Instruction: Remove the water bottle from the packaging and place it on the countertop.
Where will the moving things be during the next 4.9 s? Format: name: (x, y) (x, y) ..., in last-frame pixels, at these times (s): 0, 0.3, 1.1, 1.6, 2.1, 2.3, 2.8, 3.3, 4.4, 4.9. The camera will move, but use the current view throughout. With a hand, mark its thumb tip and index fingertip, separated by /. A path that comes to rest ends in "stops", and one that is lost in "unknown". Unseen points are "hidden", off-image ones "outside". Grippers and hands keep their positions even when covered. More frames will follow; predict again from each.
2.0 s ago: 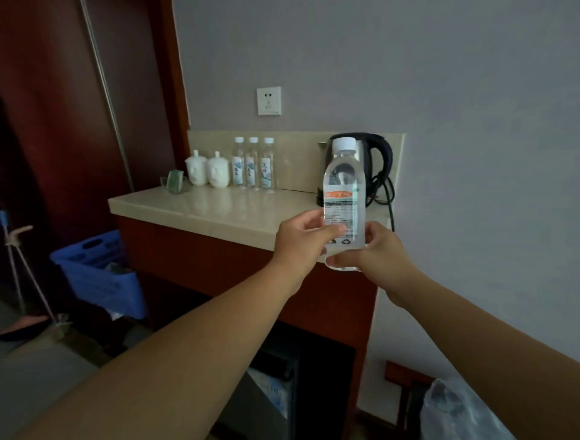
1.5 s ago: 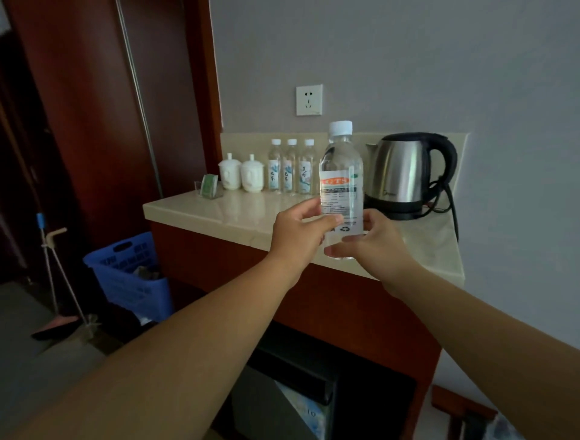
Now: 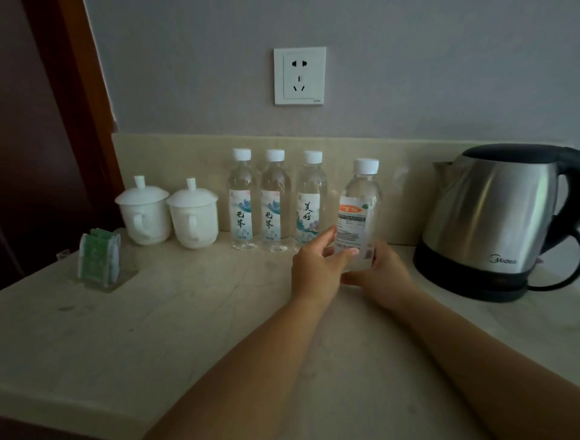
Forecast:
clear water bottle with white cap: (358, 220) (357, 212) (361, 205) (357, 206) (355, 204) (355, 205) (352, 205) stops
left hand: (355, 250)/(343, 223) (355, 237)/(344, 222) (336, 252)/(334, 227) (336, 253)/(331, 223) (337, 252)/(334, 226) (337, 254)/(336, 237) (337, 250)/(343, 240) (327, 247)/(325, 226) (387, 334)/(366, 305) outside
right hand: (334, 278)/(349, 242) (354, 261)/(347, 233) (354, 260)/(356, 233) (345, 253)/(365, 237) (356, 249)/(366, 236) (348, 251)/(356, 240) (352, 248)/(364, 241) (360, 251)/(366, 239) (427, 350)/(432, 324) outside

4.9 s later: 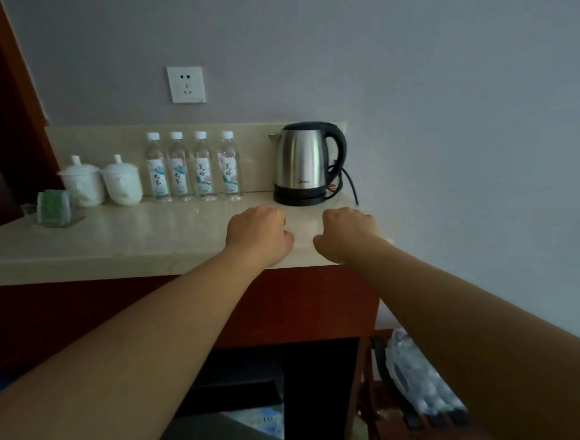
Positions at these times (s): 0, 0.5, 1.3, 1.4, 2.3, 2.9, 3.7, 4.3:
left hand: (286, 224)/(281, 219) (446, 219)/(437, 216) (498, 262)/(489, 261) (489, 266)/(482, 266) (451, 307)/(449, 311) (423, 351)/(420, 344) (432, 355)/(416, 363) (428, 358)/(410, 360)
right hand: (318, 230)/(326, 221) (468, 227)/(475, 225) (525, 267)/(529, 266) (515, 271)/(518, 269) (464, 305)/(460, 302) (428, 343)/(417, 340) (425, 353)/(431, 343) (429, 355)/(429, 357)

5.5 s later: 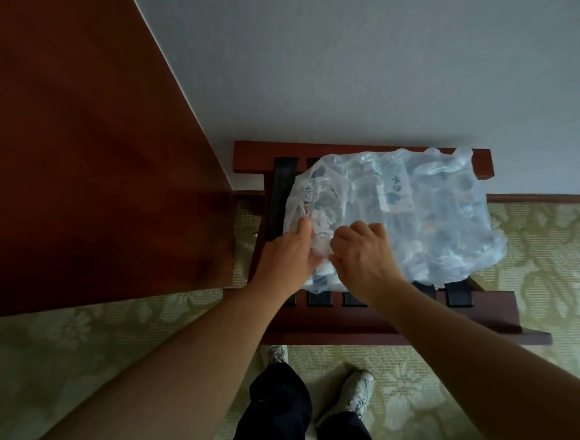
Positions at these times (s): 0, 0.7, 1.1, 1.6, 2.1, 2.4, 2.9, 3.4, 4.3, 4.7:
clear water bottle with white cap: (322, 222) (328, 210) (330, 200) (334, 167) (471, 84) hidden hidden hidden hidden hidden
left hand: (325, 245)/(310, 229) (350, 222)/(317, 217) (326, 180)/(309, 186) (352, 77)/(323, 130) outside/(456, 25) unknown
right hand: (341, 264)/(344, 262) (346, 258)/(348, 260) (340, 231)/(342, 196) (313, 184)/(334, 153) (430, 134)/(457, 89) unknown

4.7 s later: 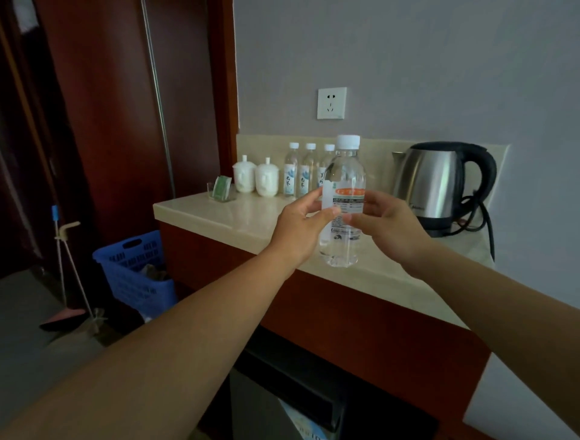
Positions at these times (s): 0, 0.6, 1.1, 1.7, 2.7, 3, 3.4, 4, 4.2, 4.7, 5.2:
clear water bottle with white cap: (343, 201) (354, 198) (363, 190) (371, 188) (377, 183) (376, 182) (374, 182) stops
left hand: (337, 206)/(334, 183) (348, 202)/(349, 181) (356, 192)/(356, 179) (360, 198)/(358, 190) (353, 212)/(360, 203) (356, 211)/(363, 196) (356, 213)/(363, 192) (355, 214)/(363, 193) (355, 213)/(362, 193) (358, 212)/(364, 196) (349, 213)/(354, 209)
right hand: (344, 213)/(341, 194) (353, 207)/(351, 192) (357, 198)/(357, 185) (362, 218)/(365, 203) (380, 217)/(379, 212) (368, 211)/(376, 201) (373, 214)/(382, 199) (377, 222)/(388, 201) (375, 220)/(375, 201) (378, 214)/(384, 196) (378, 220)/(382, 216)

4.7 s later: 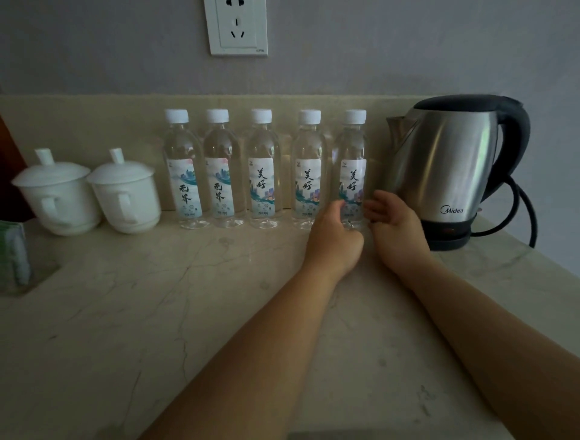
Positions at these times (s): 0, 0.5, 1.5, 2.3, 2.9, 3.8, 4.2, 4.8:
left hand: (349, 232)/(343, 199) (357, 248)/(355, 234) outside outside outside (562, 439)/outside outside/(499, 414) outside/(493, 408)
right hand: (378, 227)/(372, 194) (408, 249)/(404, 236) outside outside outside (577, 438)/(552, 429) (532, 436)/(520, 421) (504, 439)/(496, 410)

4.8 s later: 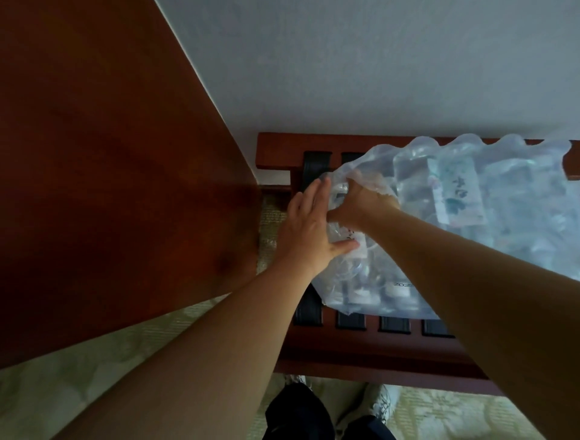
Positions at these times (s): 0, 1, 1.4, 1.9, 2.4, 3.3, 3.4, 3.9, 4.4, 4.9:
clear water bottle with white cap: (352, 231) (457, 200) hidden hidden hidden hidden hidden hidden hidden hidden
left hand: (358, 241)/(324, 173) (349, 226)/(346, 217) outside/(570, 67) unknown
right hand: (324, 212)/(347, 176) (382, 178)/(446, 113) unknown

